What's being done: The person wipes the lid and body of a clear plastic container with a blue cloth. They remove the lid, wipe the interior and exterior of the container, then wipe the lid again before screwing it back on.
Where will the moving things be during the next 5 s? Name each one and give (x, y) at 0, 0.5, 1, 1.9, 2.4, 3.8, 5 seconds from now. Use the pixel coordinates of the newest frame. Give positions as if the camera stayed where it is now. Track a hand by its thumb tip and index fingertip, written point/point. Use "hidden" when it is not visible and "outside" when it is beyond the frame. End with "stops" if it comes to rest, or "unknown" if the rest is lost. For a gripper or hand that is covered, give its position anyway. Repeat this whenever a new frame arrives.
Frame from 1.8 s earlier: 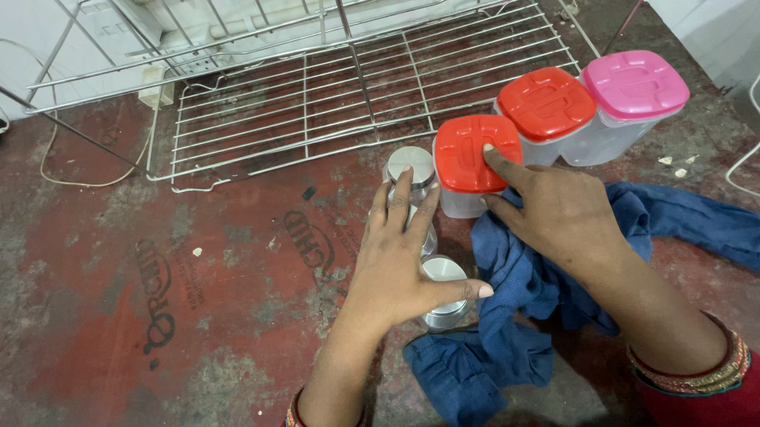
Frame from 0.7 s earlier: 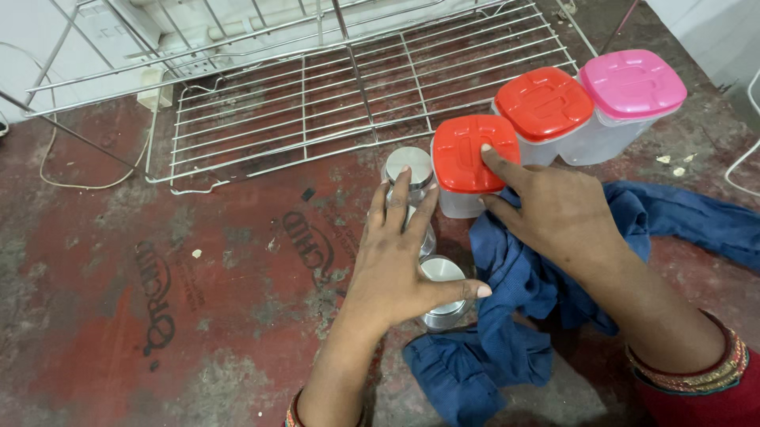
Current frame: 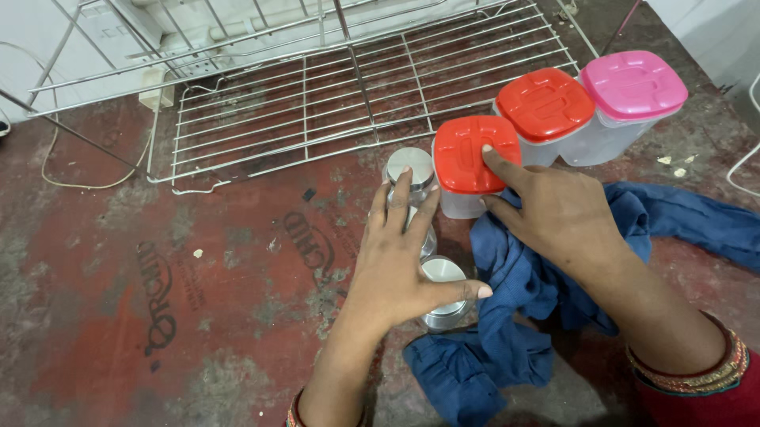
small clear plastic jar: (445, 312) (445, 312) (445, 312) (445, 320) (430, 324) (416, 330) (391, 312)
silver jar lid with white lining: (443, 282) (443, 282) (443, 282) (480, 308) (476, 308) (470, 310) (513, 265)
blue cloth: (549, 285) (549, 285) (560, 326) (602, 304) stops
left hand: (486, 300)/(433, 191) (483, 299)/(432, 191) (484, 291)/(430, 200) (463, 346)/(442, 304) (461, 351)/(451, 295) (443, 353)/(435, 286) (420, 323)/(365, 257)
right hand: (488, 202)/(490, 149) (490, 205)/(491, 147) (513, 257)/(521, 191) (462, 367)/(472, 270) (474, 354)/(471, 291) (468, 359)/(454, 316) (544, 258)/(489, 247)

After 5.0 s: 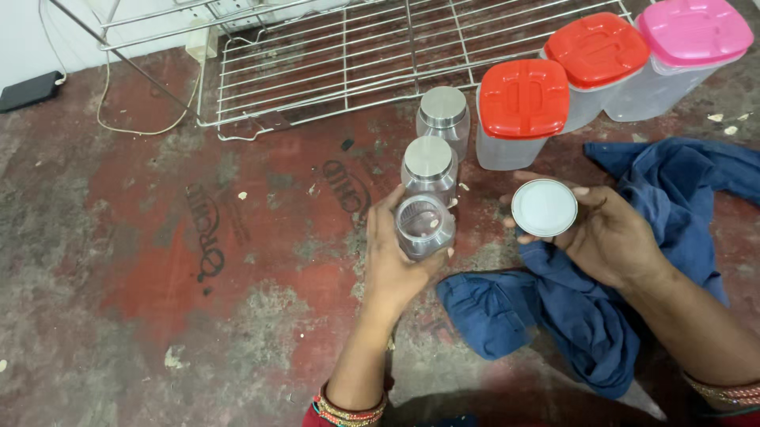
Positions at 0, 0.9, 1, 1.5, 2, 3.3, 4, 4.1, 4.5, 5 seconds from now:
silver jar lid with white lining: (544, 208) (508, 236) (502, 251) (421, 231) (471, 238) (503, 238) (492, 238) (494, 239) (510, 247) (500, 245)
blue cloth: (659, 231) (659, 231) (659, 231) (659, 231) (590, 246) (633, 227) (632, 237) stops
left hand: (449, 250)/(400, 185) (514, 294)/(475, 220) (519, 295)/(480, 221) (446, 244)/(394, 208) (496, 262)/(443, 196) (480, 210)/(510, 231) (460, 212)/(497, 223) (463, 212)/(500, 226) (487, 215)/(512, 233) (473, 217)/(507, 227)
right hand: (578, 192)/(522, 184) (532, 202)/(485, 229) (528, 219)/(484, 245) (493, 334)/(462, 281) (581, 205)/(569, 182) (531, 242)/(512, 232) (505, 268)/(498, 251) (504, 265)/(498, 249) (515, 247)/(521, 236) (507, 259)/(510, 246)

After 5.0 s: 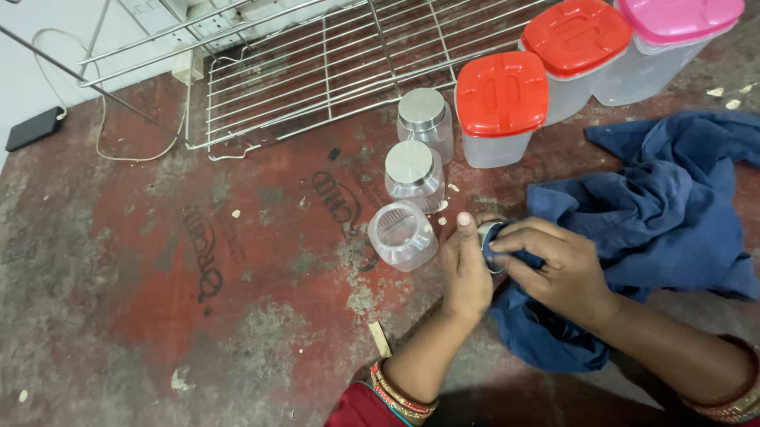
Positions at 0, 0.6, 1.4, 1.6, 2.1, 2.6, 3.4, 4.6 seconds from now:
silver jar lid with white lining: (493, 244) (496, 234) (493, 238) (502, 241) (495, 238) (509, 247) (489, 224) hidden
blue cloth: (629, 227) (646, 224) (640, 228) (636, 228) (637, 228) (640, 228) (653, 230) (643, 228)
left hand: (462, 218)/(501, 225) (470, 219)/(503, 221) (465, 223)/(500, 217) (477, 225)/(510, 221) (477, 222)/(498, 214) (492, 222)/(509, 221) (461, 217)/(475, 200) (511, 238)/(513, 229)
right hand: (499, 259)/(501, 245) (504, 260)/(507, 252) (503, 265)/(505, 254) (509, 258)/(512, 255) (502, 255)/(504, 247) (516, 239)/(522, 232) (561, 197)/(557, 175) (519, 235)/(510, 203)

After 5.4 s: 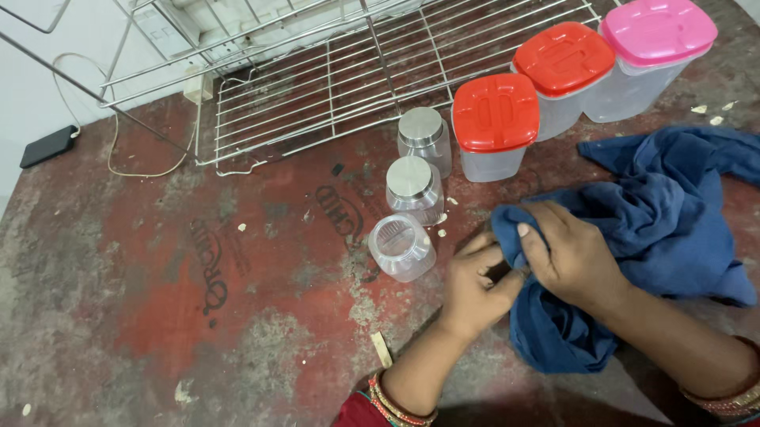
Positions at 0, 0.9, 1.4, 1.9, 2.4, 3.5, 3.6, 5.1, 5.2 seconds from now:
silver jar lid with white lining: (506, 247) (528, 238) (510, 232) (485, 245) (480, 251) (488, 252) stops
blue cloth: (635, 234) (635, 233) (635, 232) (627, 233) (625, 232) (626, 233) (626, 235) (618, 230) (618, 231)
left hand: (523, 271)/(525, 251) (528, 262)/(534, 238) (477, 227)/(492, 222) (462, 224)/(487, 206) (454, 225)/(495, 228) (456, 224)/(500, 225) (453, 225)/(495, 222) (451, 226)/(495, 221) (454, 227)/(504, 223)
right hand: (530, 230)/(525, 214) (550, 213)/(533, 174) (541, 213)/(522, 220) (501, 253)/(494, 236) (497, 278)/(477, 261) (507, 261)/(485, 241) (508, 260)/(486, 237) (486, 267)/(483, 249) (490, 260)/(489, 243)

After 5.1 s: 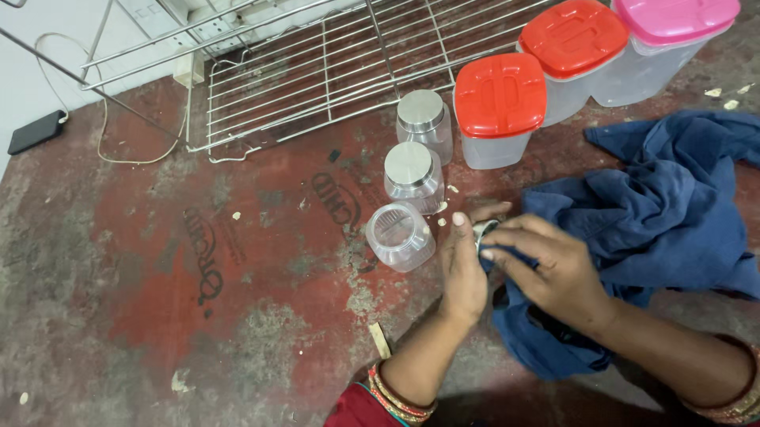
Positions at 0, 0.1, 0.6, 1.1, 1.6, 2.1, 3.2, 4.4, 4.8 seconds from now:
right hand: (491, 259)/(488, 239) (495, 251)/(495, 233) (488, 266)/(487, 254) (500, 240)/(505, 227) (488, 270)/(485, 255) (499, 247)/(500, 233) (492, 268)/(487, 254) (499, 256)/(519, 254) (502, 243)/(520, 241)

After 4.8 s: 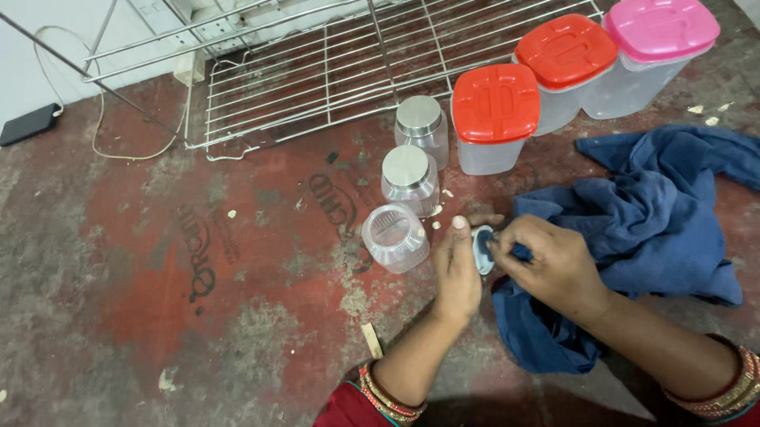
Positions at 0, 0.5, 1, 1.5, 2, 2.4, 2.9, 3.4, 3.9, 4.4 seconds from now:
silver jar lid with white lining: (483, 249) (483, 245) (480, 249) (487, 251) (478, 245) (484, 245) (491, 229) (504, 225) (500, 229) (524, 229)
left hand: (458, 220)/(495, 221) (451, 220)/(501, 227) (455, 220)/(493, 222) (459, 218)/(508, 227) (455, 219)/(487, 220) (461, 227)/(491, 221) (467, 218)/(481, 227) (489, 230)/(498, 237) (511, 237)/(510, 220) (529, 261)/(531, 240)
right hand: (493, 247)/(510, 244) (483, 269)/(500, 264) (489, 252)/(512, 250) (488, 255)/(509, 261) (487, 255)/(506, 251) (495, 244)/(515, 238) (529, 214)/(530, 193) (526, 210)/(515, 202) (516, 227)/(514, 209) (539, 199)/(525, 200)

